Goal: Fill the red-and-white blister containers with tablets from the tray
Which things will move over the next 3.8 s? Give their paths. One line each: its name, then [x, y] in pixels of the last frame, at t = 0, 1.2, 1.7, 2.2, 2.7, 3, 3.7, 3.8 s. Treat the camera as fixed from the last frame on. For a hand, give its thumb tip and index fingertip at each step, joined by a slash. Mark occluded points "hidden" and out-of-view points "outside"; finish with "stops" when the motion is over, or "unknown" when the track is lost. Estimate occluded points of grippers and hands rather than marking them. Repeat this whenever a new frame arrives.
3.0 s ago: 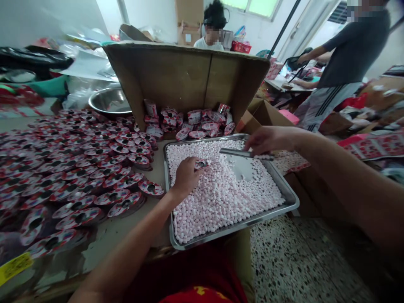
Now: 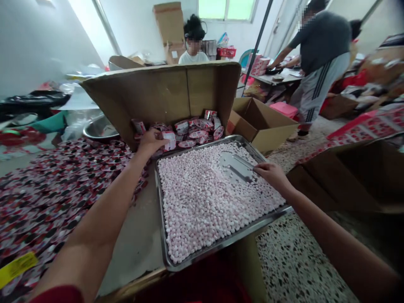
narrow metal scoop: [243, 163] [218, 170] [208, 165] [234, 165] [226, 172] [219, 166] [202, 166] [203, 166]
red-and-white blister container: [167, 140] [193, 156] [194, 165] [194, 163] [216, 157] [194, 157] [193, 171] [193, 172]
left hand: [169, 141]/[164, 137] [197, 161]/[193, 155] [194, 172]/[196, 164] [198, 168]/[194, 161] [220, 161]/[214, 156] [198, 163]/[193, 155] [198, 175]/[194, 168] [197, 175]/[193, 169]
right hand: [254, 168]/[255, 172] [230, 180]/[227, 178] [219, 169]/[222, 166] [243, 169]/[245, 170] [233, 175]/[231, 174] [231, 176]/[232, 173] [214, 166]/[216, 162] [217, 164]/[219, 161]

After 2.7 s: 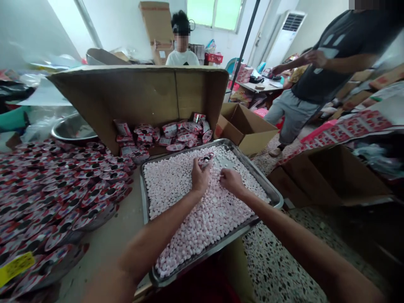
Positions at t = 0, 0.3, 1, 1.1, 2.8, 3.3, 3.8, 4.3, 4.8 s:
narrow metal scoop: [215, 175] [209, 170] [192, 171] [193, 170] [238, 159] [217, 151] [209, 166] [222, 178] [205, 178]
red-and-white blister container: [206, 161] [184, 160] [182, 175] [182, 176] hidden hidden hidden hidden hidden
red-and-white blister container: hidden hidden hidden hidden hidden [126, 139] [160, 154] [188, 166] [177, 175]
left hand: [210, 164]/[204, 159] [187, 167]/[183, 159] [188, 179]/[184, 172] [186, 179]/[183, 173] unknown
right hand: [222, 178]/[220, 177] [221, 180]/[221, 176] [204, 170]/[206, 166] [208, 168]/[209, 165] [238, 165]/[236, 164] [225, 157]/[223, 159] [224, 172]/[222, 172] [231, 188]/[228, 189] [218, 187]/[217, 184]

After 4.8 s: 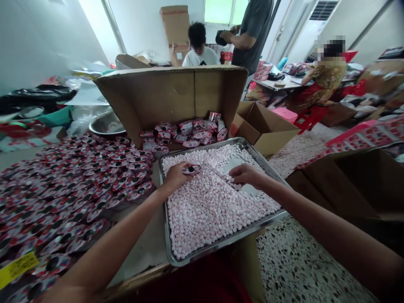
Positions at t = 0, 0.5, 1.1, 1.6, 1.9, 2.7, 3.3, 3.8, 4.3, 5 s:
narrow metal scoop: [218, 173] [206, 170] [244, 173] [225, 176] [224, 170] [229, 165] [247, 159] [243, 161] [239, 162] [237, 160]
red-and-white blister container: [191, 169] [192, 168] [195, 169] [210, 159] [197, 161] [192, 171] [151, 205] [142, 162] hidden hidden
red-and-white blister container: hidden hidden hidden hidden hidden hidden hidden hidden [160, 124] [195, 172]
left hand: [192, 178]/[192, 167] [194, 174]/[195, 166] [200, 173]/[196, 167] [217, 161]/[210, 158] [203, 168]/[198, 159] [201, 177]/[196, 169] [164, 206]/[156, 197] [151, 162]/[148, 155] [159, 121]/[155, 118] [199, 178]/[199, 170]
right hand: [232, 183]/[230, 180] [219, 173]/[218, 170] [255, 180]/[253, 180] [232, 183]/[231, 182] [235, 180]/[235, 178] [244, 169]/[243, 168] [248, 166]/[247, 163] unknown

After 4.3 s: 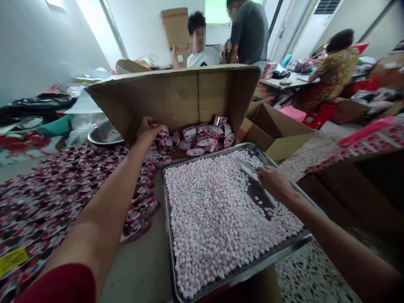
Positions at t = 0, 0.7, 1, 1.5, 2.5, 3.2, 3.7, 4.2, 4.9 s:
narrow metal scoop: [250, 172] [248, 171] [257, 185] [233, 185] [231, 186] [242, 193] [236, 189] [231, 192] [238, 178]
red-and-white blister container: [160, 132] [200, 186] [202, 174] [215, 168] [208, 183] [224, 171] [210, 180] [208, 188] [182, 201]
left hand: [160, 130]/[155, 126] [207, 197]/[206, 184] [206, 184]/[200, 180] [218, 175]/[214, 169] [210, 192]/[208, 179] [227, 176]/[221, 166] [211, 187]/[211, 175] [214, 198]/[211, 185] [184, 216]/[180, 201]
right hand: [259, 174]/[256, 174] [269, 187]/[261, 184] [275, 198]/[268, 195] [247, 201]/[242, 194] [254, 190]/[247, 185] [249, 205]/[249, 203] [252, 198]/[247, 194] [253, 199]/[249, 193] unknown

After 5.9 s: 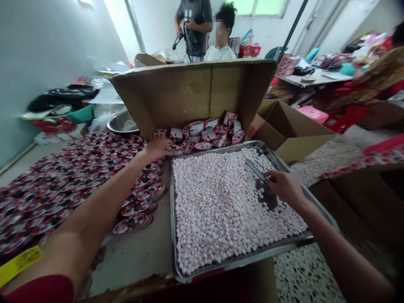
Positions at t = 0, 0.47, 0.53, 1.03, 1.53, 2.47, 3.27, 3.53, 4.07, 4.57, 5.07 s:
narrow metal scoop: [256, 170] [254, 170] [255, 173] [256, 175] [256, 178] [250, 157] [254, 169] [254, 180] [240, 177] [231, 180] [257, 184]
red-and-white blister container: [173, 148] [202, 172] [200, 172] [72, 190] [88, 261] hidden hidden hidden hidden hidden hidden
red-and-white blister container: [160, 134] [160, 134] [160, 134] [160, 134] [160, 134] [162, 126] [197, 165] [206, 175] [212, 160] [215, 174] [213, 172]
left hand: [170, 152]/[170, 145] [202, 177]/[200, 169] [201, 177]/[198, 169] [79, 200]/[69, 184] [82, 273]/[64, 267] [174, 130]/[168, 127] [206, 169]/[201, 164] [216, 176]/[208, 171] [216, 167]/[213, 156] [217, 182]/[218, 170] [219, 179]/[215, 169]
right hand: [266, 178]/[263, 175] [268, 181]/[265, 180] [271, 183]/[268, 183] unknown

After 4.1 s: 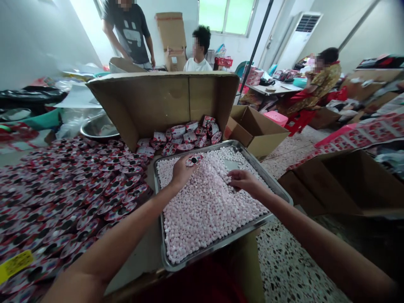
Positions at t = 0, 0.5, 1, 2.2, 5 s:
narrow metal scoop: [218, 172] [210, 174] [233, 176] [214, 173] hidden
red-and-white blister container: [194, 160] [197, 172] [195, 170] [196, 173] outside
left hand: [198, 165]/[195, 156] [199, 179]/[200, 168] [201, 176]/[198, 167] [201, 181]/[201, 173] outside
right hand: [227, 184]/[225, 178] [222, 178]/[220, 174] [244, 184]/[240, 182] [228, 175]/[222, 174] unknown

